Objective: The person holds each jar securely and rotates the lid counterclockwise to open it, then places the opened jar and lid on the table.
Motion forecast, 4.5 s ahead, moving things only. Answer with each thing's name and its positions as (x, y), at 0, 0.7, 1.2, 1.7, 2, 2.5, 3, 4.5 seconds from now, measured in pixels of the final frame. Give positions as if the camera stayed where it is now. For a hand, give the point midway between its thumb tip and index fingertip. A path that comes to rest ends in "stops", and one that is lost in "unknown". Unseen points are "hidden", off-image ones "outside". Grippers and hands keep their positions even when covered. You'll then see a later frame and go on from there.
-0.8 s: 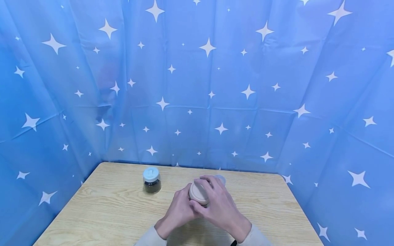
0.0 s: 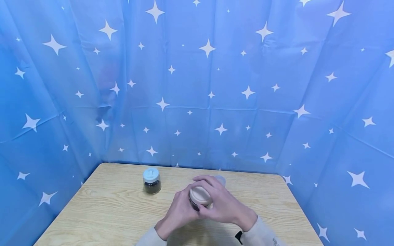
wide clear jar of dark contents: (195, 205) (196, 204) (197, 200) (199, 197) (199, 197) (199, 196) (198, 195) (194, 190)
round pale pink lid: (201, 195) (201, 193) (207, 189) (217, 185) (221, 183) (228, 181) (237, 181) (245, 192)
right hand: (200, 198) (201, 198) (206, 192) (215, 186) (219, 185) (227, 181) (237, 180) (245, 192)

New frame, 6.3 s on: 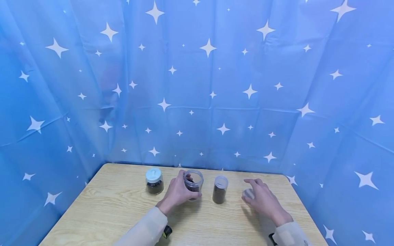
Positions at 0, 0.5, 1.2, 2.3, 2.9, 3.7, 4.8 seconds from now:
left hand: (200, 185) (198, 186) (196, 187) (204, 188) (223, 189) (225, 187) (225, 198)
right hand: (248, 189) (247, 188) (242, 190) (244, 189) (246, 185) (236, 185) (224, 189)

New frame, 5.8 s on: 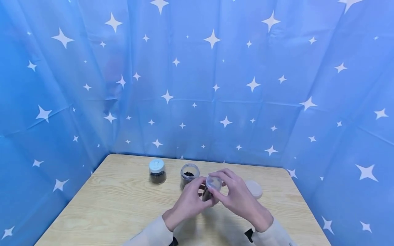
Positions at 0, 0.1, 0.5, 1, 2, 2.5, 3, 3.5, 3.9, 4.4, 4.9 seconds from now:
slim spice jar with translucent cap: (211, 189) (211, 188) (210, 189) (210, 192) (209, 194) (210, 196) (210, 199) (212, 202) (214, 204) stops
left hand: (220, 191) (220, 192) (218, 194) (218, 198) (219, 198) (221, 198) (221, 200) (223, 204) (225, 207) (227, 211) (225, 211)
right hand: (214, 182) (214, 182) (213, 184) (212, 188) (209, 187) (209, 190) (208, 193) (210, 196) (212, 200) (214, 202) (214, 204)

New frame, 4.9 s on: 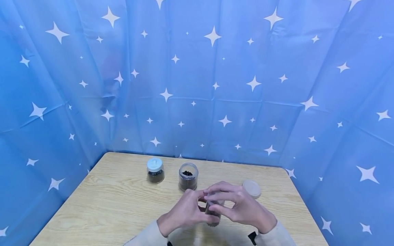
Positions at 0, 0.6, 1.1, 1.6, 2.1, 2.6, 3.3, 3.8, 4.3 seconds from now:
slim spice jar with translucent cap: (213, 208) (212, 204) (210, 201) (208, 200) (208, 199) (206, 202) (207, 203) (206, 200) (206, 199)
left hand: (224, 212) (221, 207) (218, 203) (215, 203) (215, 202) (215, 205) (215, 206) (214, 203) (212, 202)
right hand: (212, 205) (210, 203) (209, 197) (209, 197) (209, 197) (207, 200) (209, 203) (207, 197) (206, 195)

